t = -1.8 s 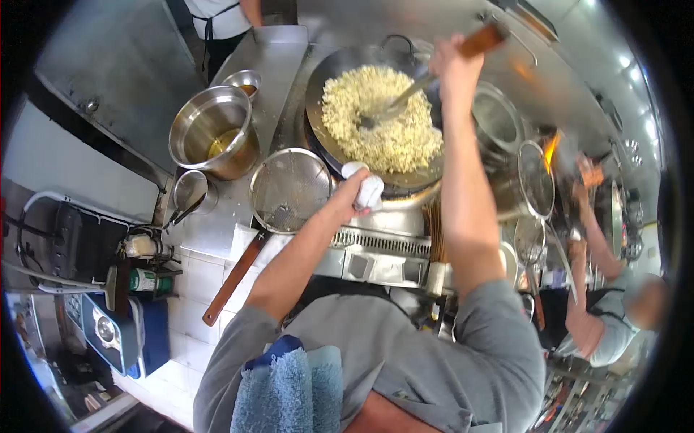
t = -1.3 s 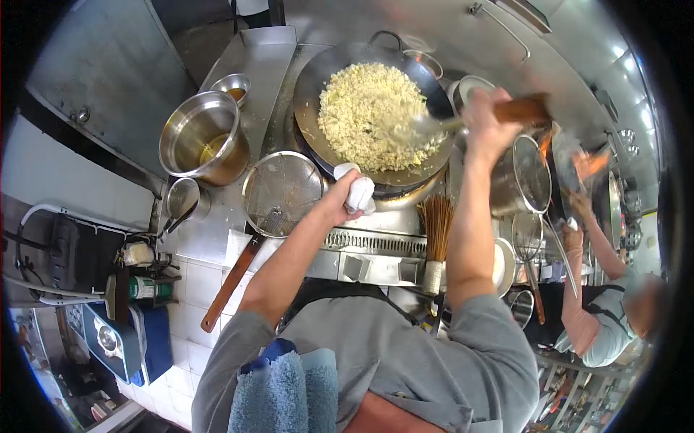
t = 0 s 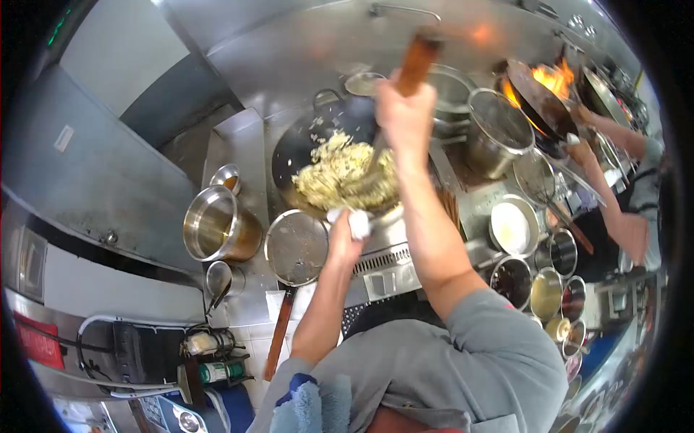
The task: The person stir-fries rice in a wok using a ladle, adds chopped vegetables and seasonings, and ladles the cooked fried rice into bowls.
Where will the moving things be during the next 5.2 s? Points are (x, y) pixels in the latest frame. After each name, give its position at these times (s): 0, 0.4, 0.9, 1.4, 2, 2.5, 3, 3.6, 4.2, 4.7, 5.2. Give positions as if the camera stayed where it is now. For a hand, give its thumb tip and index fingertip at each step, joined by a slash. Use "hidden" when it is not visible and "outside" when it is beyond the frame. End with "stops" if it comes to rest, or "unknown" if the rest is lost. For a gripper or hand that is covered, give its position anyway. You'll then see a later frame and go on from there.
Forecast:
large black wok: (345, 157) (345, 157) (338, 159) (328, 169) (328, 169) (338, 152) (349, 149) (346, 155) (335, 158) stops
steel ladle with wooden handle: (388, 128) (394, 144) (405, 202) (399, 200) (390, 198) (410, 209) (410, 207) (414, 218) (378, 181) (392, 188) (374, 179)
white cloth: (354, 222) (352, 222) (340, 215) (325, 299) (333, 275) (347, 213) (358, 224) (358, 229) (349, 215) stops
left hand: (350, 218)/(358, 217) (347, 223)/(354, 220) (329, 205)/(342, 206) (321, 292)/(334, 285) (323, 260)/(346, 258) (344, 201)/(347, 200) (354, 219)/(359, 217) (352, 222)/(357, 222) (343, 203)/(351, 204) stops
right hand: (380, 75)/(390, 90) (411, 84)/(422, 98) (439, 209)/(422, 205) (423, 225)/(415, 196) (425, 243)/(410, 208) (450, 249)/(433, 216) (440, 245)/(430, 244) (443, 256)/(436, 259) (402, 205)/(396, 204) (414, 214)/(411, 218) (394, 211)/(390, 213)

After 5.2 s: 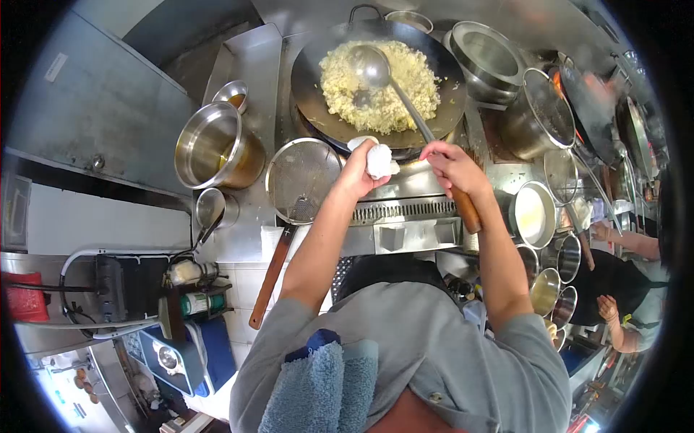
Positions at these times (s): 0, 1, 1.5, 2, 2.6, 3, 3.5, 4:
large black wok: (378, 87) (388, 95) (386, 108) (385, 95) (388, 85) (389, 81) (394, 84) (408, 94)
steel ladle with wooden handle: (420, 124) (476, 196) (483, 223) (506, 129) (453, 132) (424, 118) (496, 154) (459, 173)
white cloth: (377, 159) (377, 168) (380, 203) (373, 167) (374, 159) (374, 160) (374, 160) (374, 154)
left hand: (371, 141)/(382, 148) (373, 157)/(378, 156) (372, 168)/(379, 170) (369, 153)/(373, 152) (372, 139)/(378, 145) (372, 140)/(377, 146) (368, 141)/(374, 146) (378, 149)/(382, 147)
right hand: (435, 167)/(430, 168) (503, 245)/(493, 246) (505, 277)/(501, 280) (527, 226)/(521, 227) (463, 164)/(459, 165) (434, 158)/(430, 162) (495, 186)/(490, 184) (453, 222)/(444, 217)

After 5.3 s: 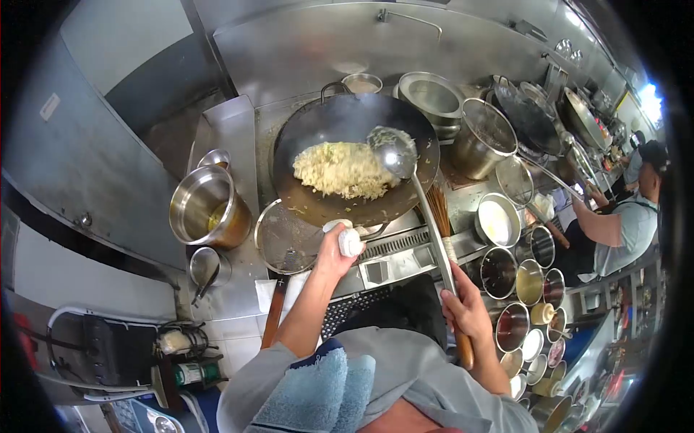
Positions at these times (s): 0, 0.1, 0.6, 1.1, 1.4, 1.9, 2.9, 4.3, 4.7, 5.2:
large black wok: (356, 160) (353, 161) (365, 167) (378, 160) (381, 159) (369, 178) (394, 311) (397, 308) (339, 321) (383, 300)
steel ladle with wooden handle: (432, 229) (439, 217) (390, 223) (436, 201) (440, 204) (404, 254) (261, 378) outside (253, 386) (214, 394)
white cloth: (348, 239) (344, 242) (331, 239) (365, 246) (373, 244) (324, 257) (292, 231) (292, 247) (242, 266) (281, 279)
left hand: (342, 224)/(347, 223) (340, 226)/(345, 225) (337, 229)/(340, 228) (366, 234)/(368, 232) (376, 232)/(382, 229) (323, 249)/(325, 250) (301, 238)/(304, 248) (301, 253)/(298, 253) (252, 267)/(251, 269) (282, 264)/(289, 281)
right hand: (446, 294)/(451, 263) (447, 285)/(455, 254) (407, 232)/(410, 242) (449, 218)/(434, 209) (452, 216)/(441, 212) (404, 283)/(401, 265) (217, 367)/(248, 375) outside (204, 409)/(230, 406) (157, 352)/(192, 380)

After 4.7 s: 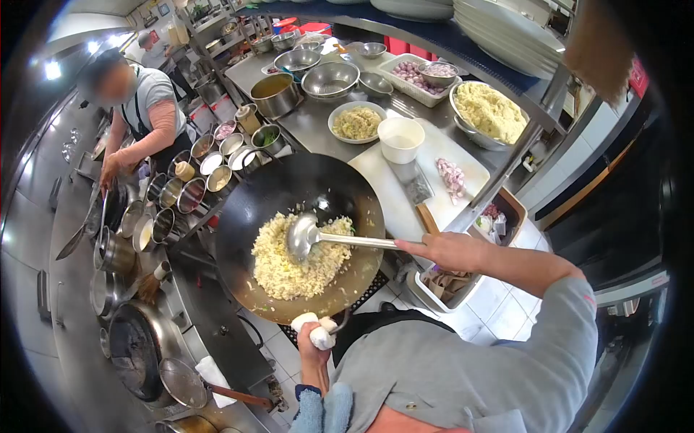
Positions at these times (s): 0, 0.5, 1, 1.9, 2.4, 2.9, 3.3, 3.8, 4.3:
large black wok: (300, 238) (260, 207) (261, 266) (296, 294) (329, 203) (302, 258) (293, 297) (304, 303) (274, 287)
steel ladle with wooden handle: (374, 242) (364, 227) (368, 276) (381, 323) (463, 174) (433, 175) (446, 178) (363, 322) (362, 311)
white cloth: (318, 332) (296, 288) (297, 357) (312, 375) (328, 300) (307, 354) (303, 385) (307, 386) (310, 380)
left hand: (312, 324)/(314, 324) (285, 293)/(295, 282) (291, 349)/(295, 343) (309, 366)/(311, 361) (323, 290)/(325, 288) (305, 345)/(306, 339) (299, 376)/(301, 371) (306, 378)/(306, 378) (294, 365)/(298, 352)
right hand: (436, 256)/(403, 240) (399, 293)/(393, 260) (401, 336)/(399, 291) (414, 335)/(402, 328) (480, 191)/(476, 183) (442, 223)/(449, 196) (458, 202)/(456, 206) (416, 347)/(390, 325) (394, 375)/(393, 327)

